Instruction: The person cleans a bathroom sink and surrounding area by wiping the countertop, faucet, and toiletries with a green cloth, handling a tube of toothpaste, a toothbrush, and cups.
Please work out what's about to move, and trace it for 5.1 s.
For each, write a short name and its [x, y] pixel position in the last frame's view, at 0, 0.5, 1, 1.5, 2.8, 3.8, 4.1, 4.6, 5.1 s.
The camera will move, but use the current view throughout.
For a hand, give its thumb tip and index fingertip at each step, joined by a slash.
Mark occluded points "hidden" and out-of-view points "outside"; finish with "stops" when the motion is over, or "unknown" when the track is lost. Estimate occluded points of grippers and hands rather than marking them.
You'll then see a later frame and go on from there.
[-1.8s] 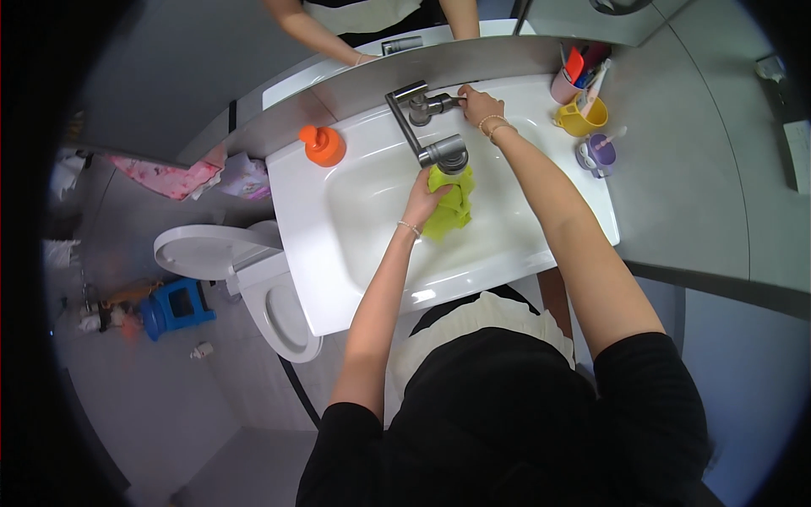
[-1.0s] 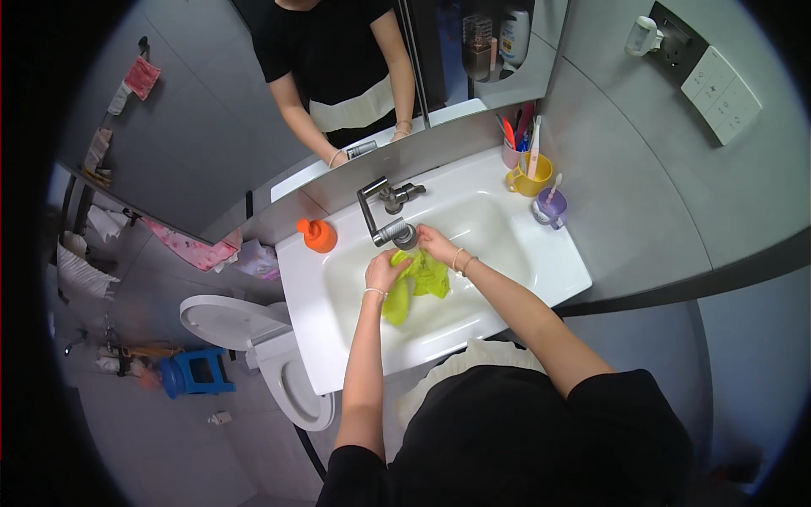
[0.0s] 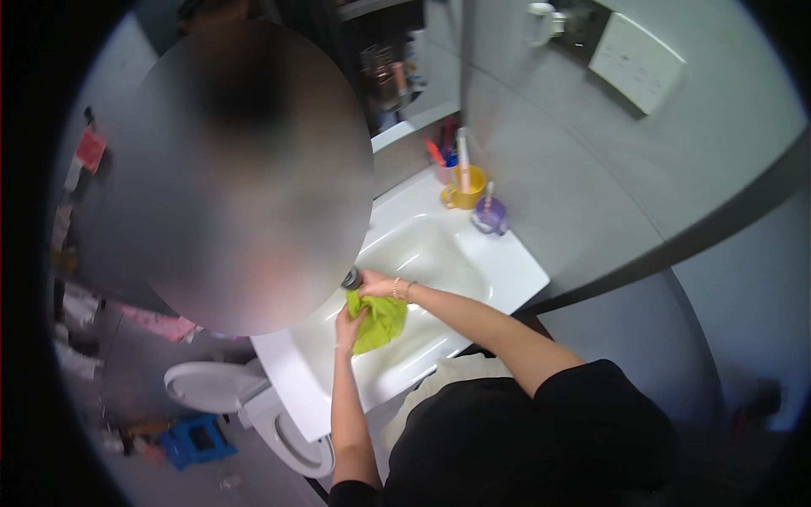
lime green cloth: [378, 321] [380, 324] [374, 296] [385, 310] [378, 308] [388, 302] [381, 309] [373, 311] [369, 309]
left hand: [365, 312]/[360, 304] [342, 300]/[360, 293] [362, 282]/[376, 274] [374, 297]/[379, 290] [365, 290]/[373, 288] [375, 296]/[371, 294] [366, 293]/[362, 295] [345, 327]/[332, 325] [316, 300]/[315, 303]
right hand: [354, 293]/[349, 289] [346, 323]/[346, 318] [368, 275]/[371, 278] [373, 287]/[381, 287] [368, 278]/[376, 280] [395, 282]/[396, 270] [377, 315]/[373, 297] [389, 290]/[386, 282] [388, 291]/[387, 284]

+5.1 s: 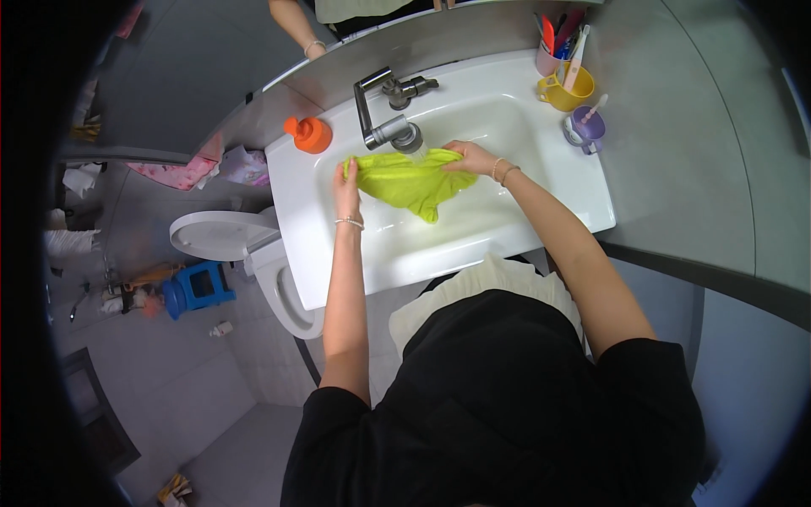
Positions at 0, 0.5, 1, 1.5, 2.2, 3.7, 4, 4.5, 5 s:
lime green cloth: [413, 181] [430, 174] [427, 179] [416, 194] [406, 181] [424, 177] [423, 171] [432, 167] [422, 189]
left hand: [355, 158]/[352, 161] [404, 162]/[420, 163] [399, 159]/[427, 164] [407, 168]/[422, 163] [367, 150]/[384, 148] [400, 169]/[409, 174] [408, 163]/[416, 172] [388, 148]/[398, 145] [409, 182]/[405, 168]
right hand: [441, 167]/[441, 159] [384, 189]/[405, 188] [415, 153]/[418, 157] [399, 170]/[412, 174] [417, 183]/[413, 153] [436, 139]/[431, 149] [426, 149]/[419, 143] [440, 149]/[456, 139] [424, 176]/[429, 174]

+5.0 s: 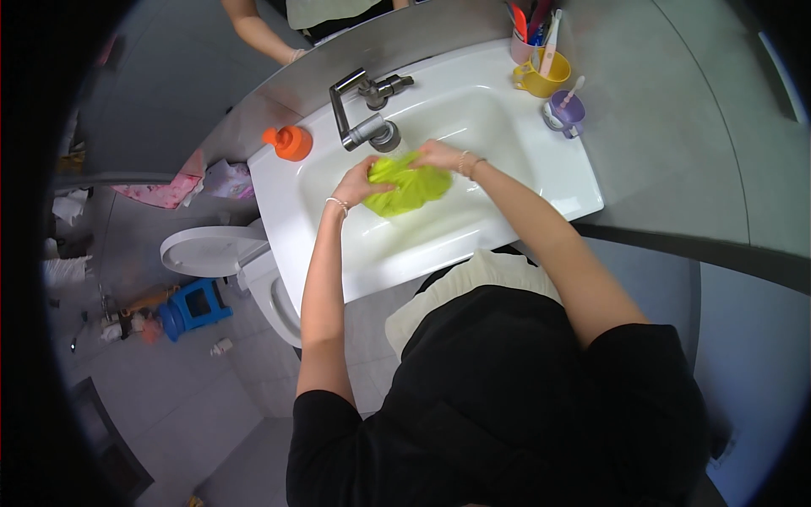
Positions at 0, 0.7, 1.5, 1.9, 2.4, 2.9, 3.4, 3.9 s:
lime green cloth: [407, 185] [405, 176] [425, 161] [419, 176] [416, 174] [411, 181] [411, 170] [430, 171]
left hand: [393, 179]/[388, 166] [394, 170]/[410, 163] [395, 156]/[398, 160] [403, 159]/[404, 157] [392, 162]/[413, 165] [392, 161]/[403, 158] [383, 153]/[398, 165] [394, 178]/[384, 174]
right hand: [407, 172]/[412, 170] [369, 187]/[387, 185] [442, 118]/[452, 130] [438, 165]/[437, 124] [381, 171]/[390, 165] [398, 150]/[410, 155] [403, 132]/[417, 143] [449, 121]/[468, 125]

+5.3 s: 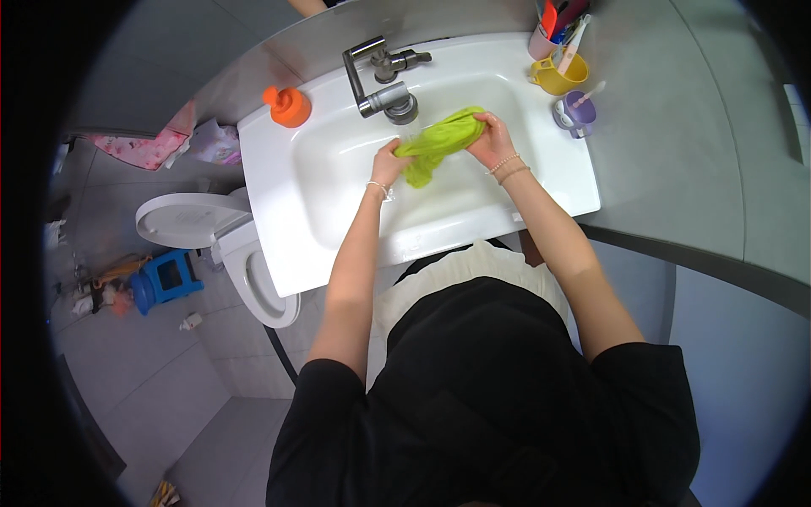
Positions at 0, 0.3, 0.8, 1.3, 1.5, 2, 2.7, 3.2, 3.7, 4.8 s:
lime green cloth: [438, 141] [428, 138] [413, 139] [407, 141] [420, 130] [411, 148] [420, 147] [382, 160] [429, 148] [422, 155]
left hand: [415, 157]/[409, 145] [409, 130]/[407, 116] [391, 125]/[391, 111] [355, 121]/[359, 105] [332, 129]/[335, 118] [355, 145]/[377, 157] [408, 139]/[417, 138] [375, 131]/[411, 135] [412, 136]/[418, 133] [406, 139]/[412, 140]
right hand: [473, 114]/[463, 110] [461, 117]/[475, 107] [416, 61]/[430, 50] [424, 138]/[429, 124] [448, 115]/[447, 107] [413, 137]/[410, 136] [422, 119]/[430, 130] [372, 162]/[377, 150] [440, 122]/[439, 130] [424, 122]/[432, 129]

